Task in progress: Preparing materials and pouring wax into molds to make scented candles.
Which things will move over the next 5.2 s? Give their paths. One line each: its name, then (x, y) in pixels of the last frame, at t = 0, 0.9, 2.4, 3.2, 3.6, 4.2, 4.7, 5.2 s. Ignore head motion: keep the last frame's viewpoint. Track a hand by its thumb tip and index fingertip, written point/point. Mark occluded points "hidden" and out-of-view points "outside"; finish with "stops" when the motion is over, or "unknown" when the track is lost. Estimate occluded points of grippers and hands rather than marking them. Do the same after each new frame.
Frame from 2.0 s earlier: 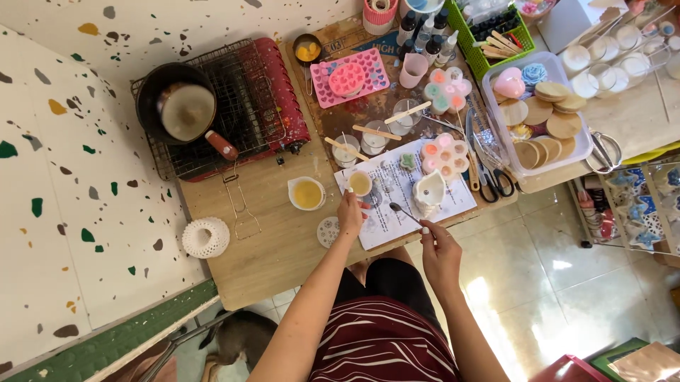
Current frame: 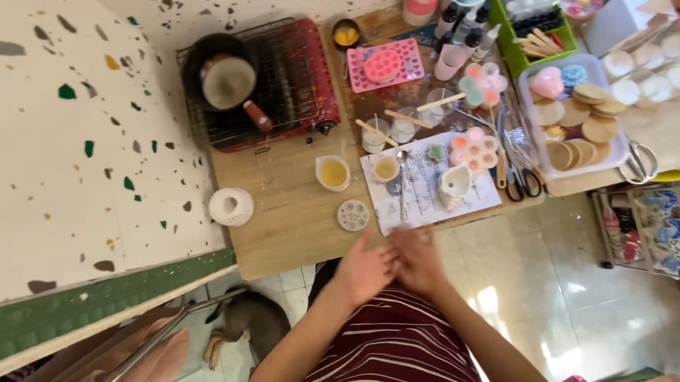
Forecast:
clear plastic pipette: hidden (495, 167) (498, 92) (396, 143) (391, 142) (335, 150) (330, 144) (328, 153)
left hand: (367, 234)/(387, 230) (238, 282)/(238, 281) (286, 248)/(259, 241) (297, 235)/(250, 233) (295, 229)/(248, 227) stops
right hand: (394, 262)/(394, 237) (497, 181)/(500, 181) (525, 106)/(523, 101) (407, 134)/(416, 141) (408, 143)/(417, 149) (344, 146)/(353, 153) (338, 140)/(352, 149) (335, 149)/(345, 154)

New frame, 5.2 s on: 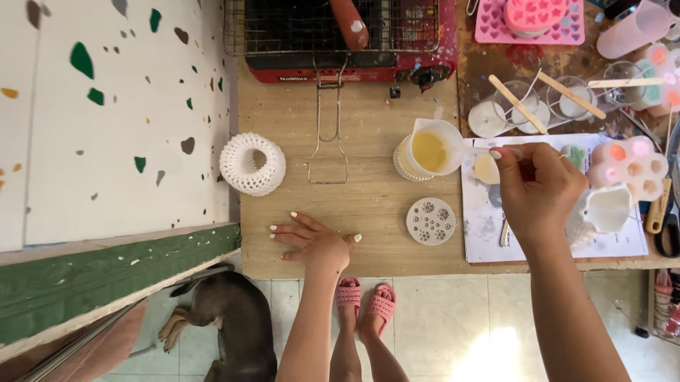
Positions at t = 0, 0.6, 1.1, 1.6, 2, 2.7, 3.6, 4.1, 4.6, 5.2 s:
clear plastic pipette: (478, 151) (483, 148) (494, 217) (492, 242) (482, 251) (474, 249) (480, 249) (478, 251) (474, 251) (470, 247)
right hand: (498, 148)/(512, 161) (499, 151)/(509, 156) (526, 221)/(522, 223) (522, 247)/(519, 246) (507, 256)/(507, 252) (496, 254)/(498, 251) (504, 255)/(505, 254) (502, 258)/(504, 258) (497, 257)/(499, 256) (490, 252)/(493, 253)

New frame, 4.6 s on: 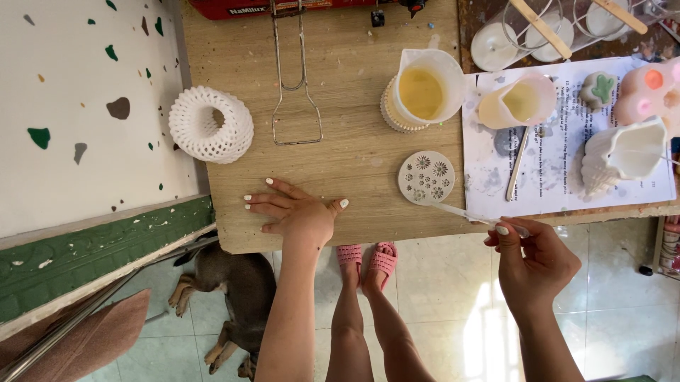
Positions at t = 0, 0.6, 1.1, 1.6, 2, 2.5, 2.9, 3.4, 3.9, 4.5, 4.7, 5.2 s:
clear plastic pipette: (476, 216) (471, 213) (476, 211) (477, 217) (497, 215) (497, 98) (483, 90) (523, 178) (494, 214) (495, 207) (497, 209) (501, 213)
right hand: (504, 223)/(505, 221) (495, 218)/(498, 218) (501, 219)/(504, 218) (506, 224)/(509, 222) (532, 224)/(532, 230) (536, 91)/(541, 112) (511, 81)/(524, 97) (575, 180)/(572, 193) (525, 219)/(526, 222) (520, 211)/(521, 217) (523, 212)/(524, 220) (529, 217)/(531, 224)

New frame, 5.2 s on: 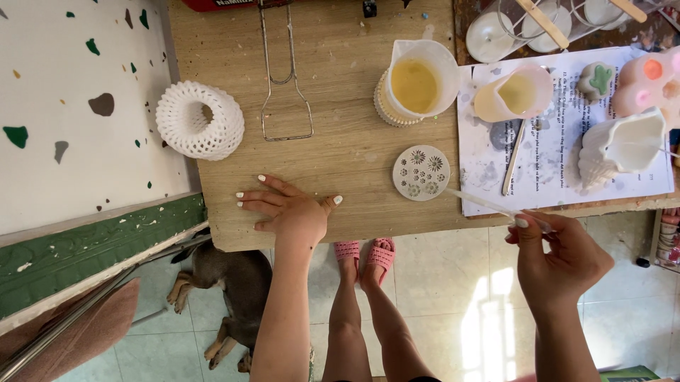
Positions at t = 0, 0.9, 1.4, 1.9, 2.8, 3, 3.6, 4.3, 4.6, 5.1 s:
clear plastic pipette: (496, 208) (478, 90) (479, 90) (521, 187) (492, 183) (492, 181) (496, 183) (495, 180) (490, 179) (496, 182)
right hand: (524, 213)/(527, 219) (508, 92)/(516, 105) (508, 93)/(515, 98) (564, 197)/(563, 198) (518, 190)/(520, 192) stops

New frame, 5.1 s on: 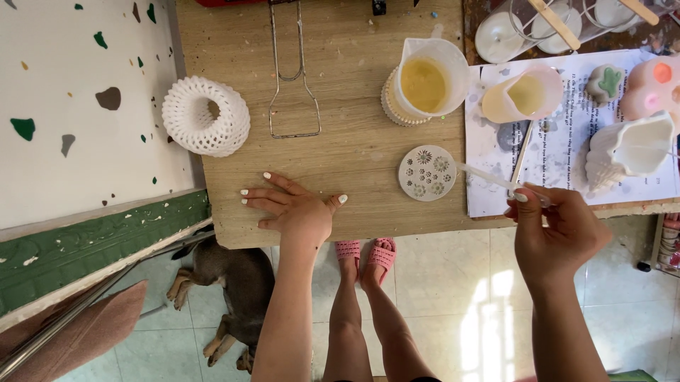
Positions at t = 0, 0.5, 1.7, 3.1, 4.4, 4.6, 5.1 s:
clear plastic pipette: (504, 184) (490, 91) (504, 99) (476, 167) (487, 173) (527, 164) (491, 130)
right hand: (528, 188)/(529, 195) (528, 93)/(532, 109) (541, 105)/(548, 112) (496, 167)/(502, 179) (511, 173)/(517, 185) (555, 169)/(560, 171) (527, 155)/(529, 158)

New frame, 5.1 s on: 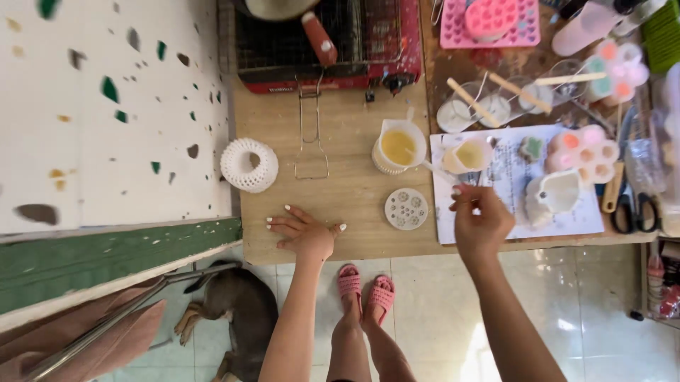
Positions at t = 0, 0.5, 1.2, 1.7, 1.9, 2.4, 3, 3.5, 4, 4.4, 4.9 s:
clear plastic pipette: (438, 172) (433, 175) (430, 176) (427, 180) (426, 178) (429, 180) (431, 184) (436, 192) (622, 202) (625, 208) hidden
left hand: (342, 225)/(285, 207) (342, 225)/(314, 211) (435, 189)/(440, 195) (427, 179)/(428, 182) (424, 175)/(427, 178) (417, 170)/(421, 173) (410, 166)/(414, 169) (371, 203)/(375, 205) (319, 197)/(331, 218) (302, 185)/(331, 224) (312, 173)/(339, 192)
right hand: (461, 188)/(463, 190) (445, 211)/(452, 196) (446, 205)/(435, 220) (450, 207)/(444, 215) (449, 207)/(445, 213) (449, 207)/(453, 213) (452, 206)/(454, 214) (467, 213)/(472, 214) (621, 224)/(625, 223) (620, 235)/(618, 240) (551, 215)/(558, 212)

